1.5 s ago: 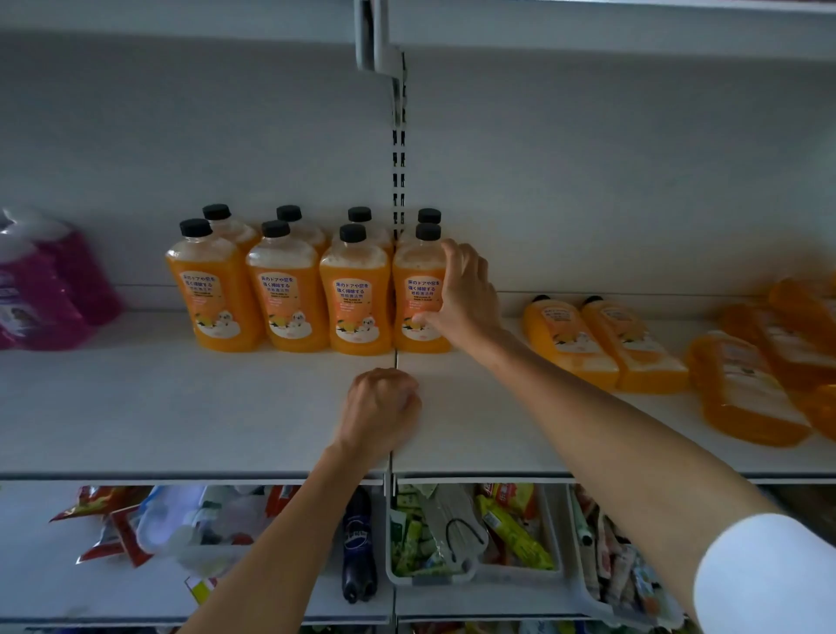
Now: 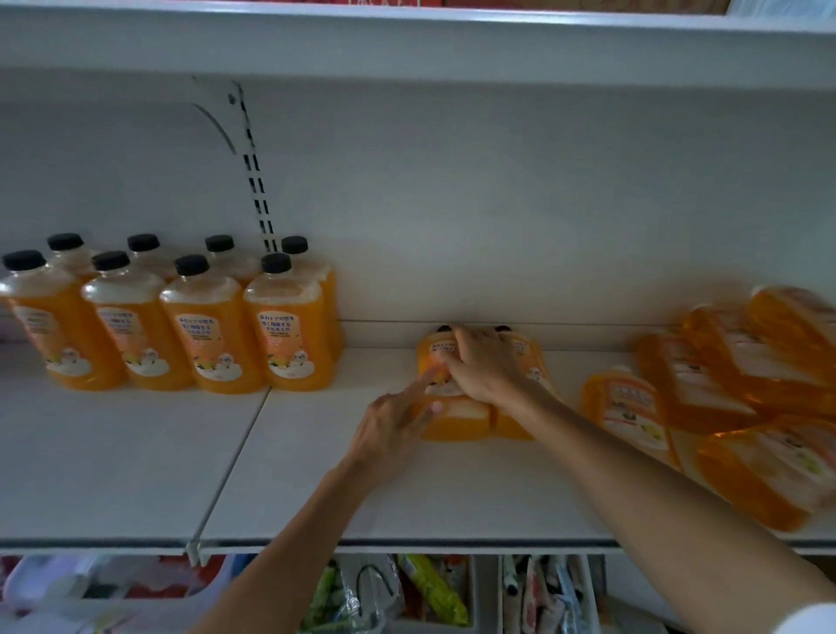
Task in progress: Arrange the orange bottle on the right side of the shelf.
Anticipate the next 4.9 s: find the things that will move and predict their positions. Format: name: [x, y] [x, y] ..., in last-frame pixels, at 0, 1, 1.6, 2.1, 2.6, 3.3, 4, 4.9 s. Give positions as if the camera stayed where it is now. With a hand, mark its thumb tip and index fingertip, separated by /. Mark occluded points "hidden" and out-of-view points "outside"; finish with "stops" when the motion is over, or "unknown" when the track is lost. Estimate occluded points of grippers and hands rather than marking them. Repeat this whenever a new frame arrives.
orange bottle with black cap: [453, 386] [436, 362] [373, 353] [368, 316] [368, 306] [371, 293] stops
orange bottle with black cap: [522, 375] [522, 375] [522, 375] [522, 375] [522, 375] [522, 375] [516, 375] [387, 364]
left hand: [443, 401]/[441, 357] [436, 421]/[412, 355] [360, 402]/[340, 334] [334, 416]/[338, 388] [330, 436]/[335, 408] [482, 393]/[467, 373] [523, 390]/[508, 359] [388, 415]/[355, 353]
right hand: [438, 345]/[451, 323] [430, 348]/[456, 289] [363, 366]/[384, 291] [358, 330]/[384, 265] [373, 326]/[384, 255] [516, 343]/[549, 290] [500, 336]/[517, 306] [370, 368]/[397, 294]

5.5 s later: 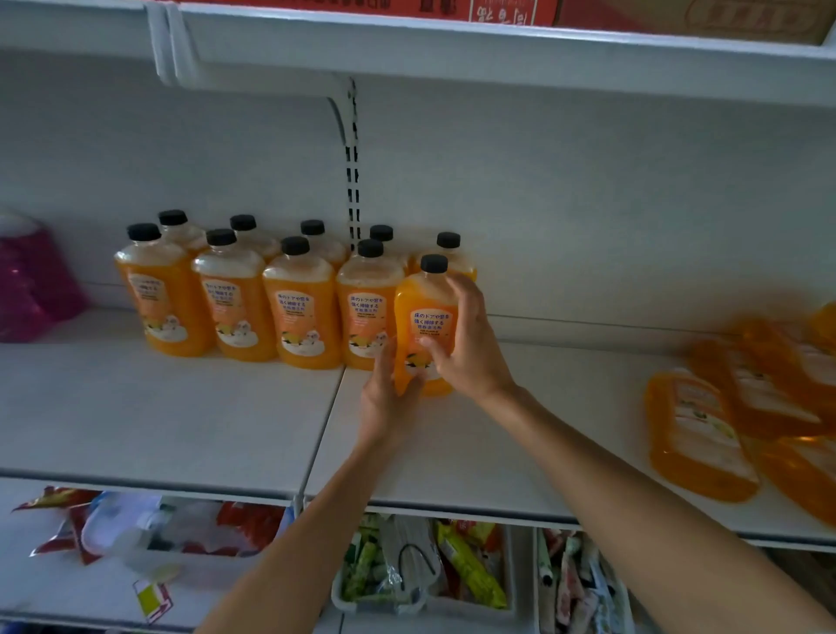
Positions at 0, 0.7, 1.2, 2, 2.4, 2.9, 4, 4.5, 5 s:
orange bottle with white cap: outside outside outside outside outside outside [768, 333] stops
orange bottle with white cap: hidden hidden hidden outside outside outside hidden [800, 371] [800, 371]
orange bottle with white cap: [790, 366] [790, 366] [790, 366] [790, 366] [810, 368] [766, 368] [742, 381] stops
orange bottle with white cap: hidden hidden hidden hidden outside outside hidden [802, 423] [802, 423]
orange bottle with white cap: [745, 391] [745, 391] [745, 391] [745, 391] [773, 395] [755, 411] [703, 414] stops
left hand: [420, 369]/[397, 330] [433, 390]/[405, 336] [474, 406]/[474, 370] outside/[760, 350] outside/[790, 333] outside/[785, 330] outside outside outside
right hand: [419, 335]/[446, 274] [431, 331]/[459, 271] [457, 323]/[482, 262] outside outside outside outside outside outside

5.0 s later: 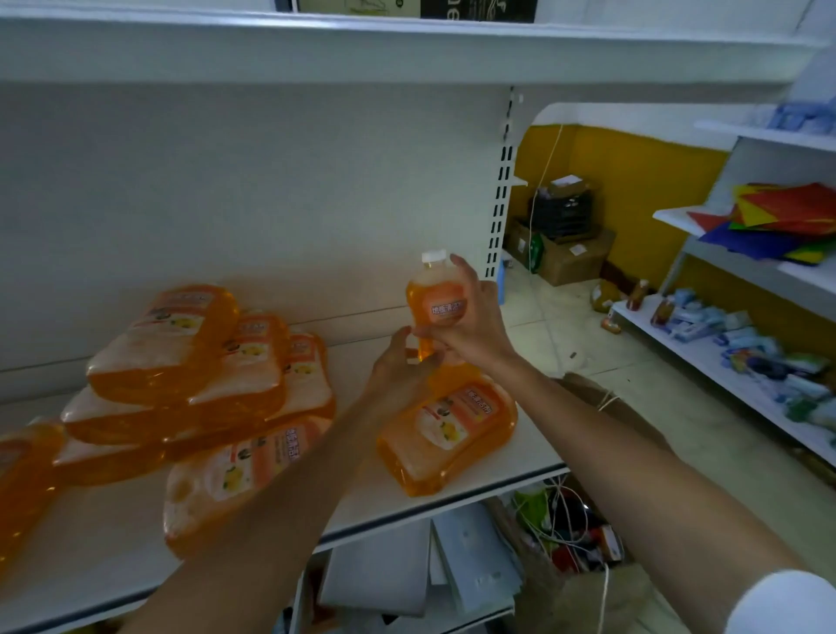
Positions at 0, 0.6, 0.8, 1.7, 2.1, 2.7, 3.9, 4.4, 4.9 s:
orange bottle with white cap: [441, 307] [463, 322] [460, 316] [466, 287] [460, 278] stops
orange bottle with white cap: [447, 430] [447, 430] [447, 430] [455, 433] [445, 427] [457, 373] [496, 321] [488, 306] [486, 305]
left hand: [442, 344]/[411, 319] [452, 356]/[437, 328] [460, 363]/[443, 320] [477, 402]/[462, 372] [446, 390]/[418, 369] [466, 404]/[418, 349] [489, 401]/[460, 332] [490, 400]/[478, 351] [460, 411]/[472, 388]
right hand: [413, 327]/[456, 254] [452, 345]/[482, 277] [449, 338]/[479, 270] [458, 290]/[495, 236] [429, 358]/[453, 347] [422, 363]/[437, 294] [482, 340]/[513, 277] [474, 327]/[501, 260] [477, 318]/[508, 254]

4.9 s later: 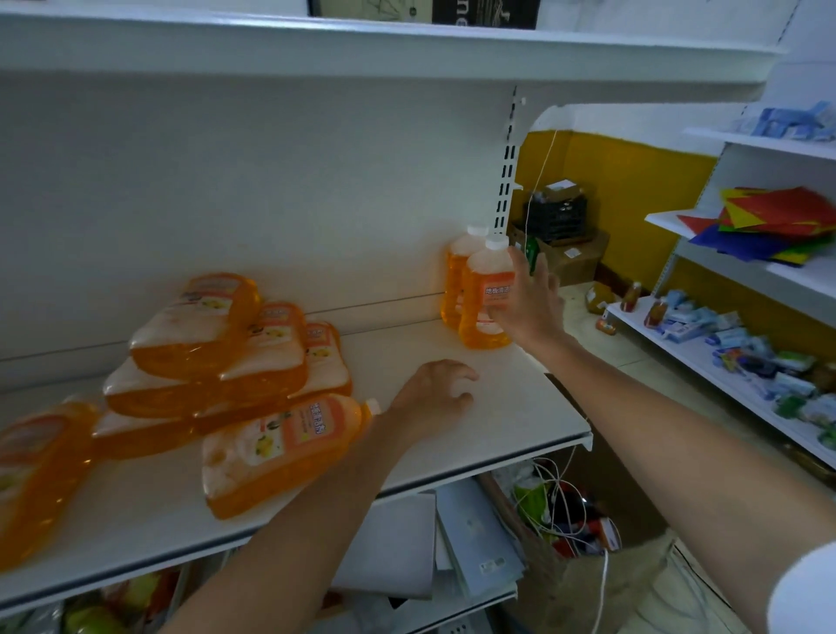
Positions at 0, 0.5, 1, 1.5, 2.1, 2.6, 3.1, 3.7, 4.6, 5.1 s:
orange bottle with white cap: [285, 451] [285, 451] [315, 468] [403, 424] [418, 317] [414, 296] [414, 287] [409, 274] stops
orange bottle with white cap: [196, 325] [196, 325] [196, 325] [196, 325] [196, 325] [196, 325] [196, 325] [196, 325] [273, 283] [433, 343]
left hand: [467, 391]/[478, 370] [231, 428]/[238, 424] [297, 478]/[272, 453] [389, 426]/[373, 417] [418, 364]/[386, 324] [410, 341]/[375, 317] [418, 341]/[390, 310] [281, 350]/[293, 337] [277, 330]/[224, 275] [458, 398]/[404, 344]
right hand: [480, 306]/[510, 246] [372, 376]/[397, 365] [328, 427]/[351, 396] [384, 398]/[415, 352] [402, 335]/[417, 237] [423, 276]/[408, 230] [429, 266]/[409, 222] [268, 289]/[281, 258] [266, 252]/[305, 220] [422, 351]/[444, 271]

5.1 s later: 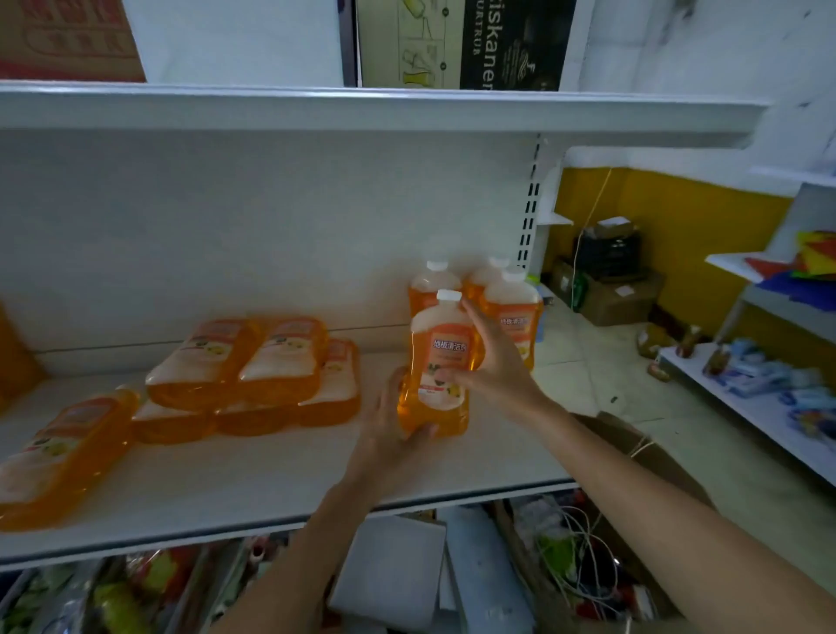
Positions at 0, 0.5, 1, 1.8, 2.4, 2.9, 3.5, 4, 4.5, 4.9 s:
orange bottle with white cap: [440, 366] [444, 344] [444, 330] [449, 326] stops
orange bottle with white cap: [283, 359] [283, 359] [283, 359] [276, 357] [210, 363] [220, 355] [218, 333] [305, 333] [355, 353] [358, 334]
orange bottle with white cap: [205, 362] [205, 362] [205, 362] [206, 360] [146, 366] stops
left hand: [455, 420]/[414, 365] [423, 423]/[413, 399] [423, 425]/[414, 400] [204, 389]/[192, 349] [145, 359]/[133, 347] [240, 358]/[213, 364] [235, 370]/[211, 314] [324, 376]/[294, 315] [368, 384]/[326, 339] [354, 401]/[341, 372]
right hand: [430, 373]/[459, 298] [438, 357]/[459, 298] [443, 340]/[462, 282] [276, 330]/[303, 360] [207, 330]/[260, 356] [239, 301]/[270, 346] [236, 315]/[283, 287] [306, 323]/[337, 249] [350, 355]/[361, 282] [361, 343]/[358, 280]

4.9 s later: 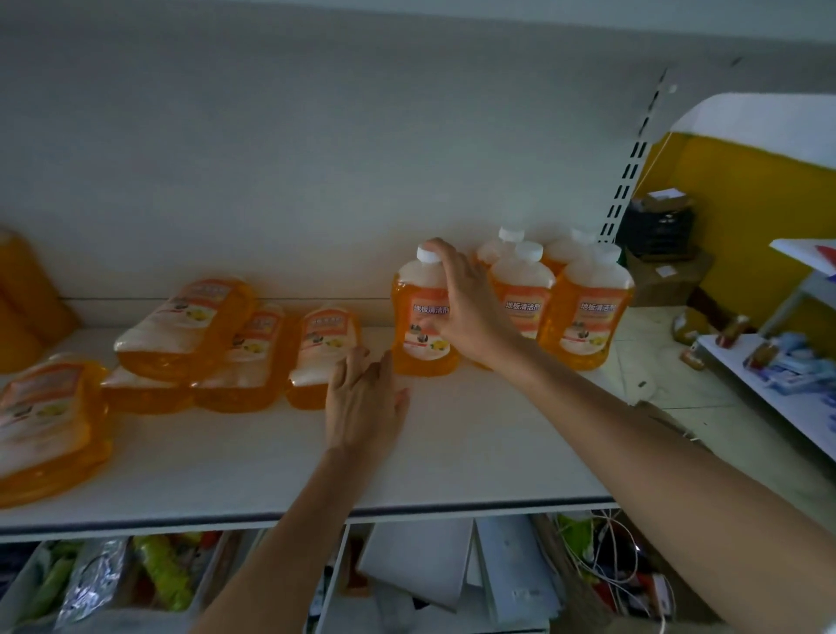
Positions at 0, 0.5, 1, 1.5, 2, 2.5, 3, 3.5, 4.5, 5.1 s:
orange bottle with white cap: [426, 312] [430, 294] [426, 292] [413, 272] [413, 272] [413, 272] [413, 272] [413, 272] [413, 272] hidden
orange bottle with white cap: [323, 356] [323, 356] [323, 356] [337, 350] [332, 347] [330, 364] [391, 373] [428, 338] [441, 312] [427, 331]
left hand: [408, 382]/[393, 348] [397, 396]/[392, 397] [399, 402]/[411, 392] [329, 391]/[311, 360] [327, 383]/[318, 351] [350, 430]/[298, 345] [388, 432]/[361, 348] [436, 386]/[397, 320] [441, 371]/[410, 310] [326, 332]/[348, 301]
right hand: [421, 319]/[424, 247] [432, 296]/[426, 235] [432, 291]/[434, 218] [326, 304]/[361, 294] [325, 315]/[346, 309] [320, 352]/[362, 288] [385, 372]/[426, 274] [421, 342]/[439, 256] [439, 312]/[450, 231] [352, 260]/[368, 211]

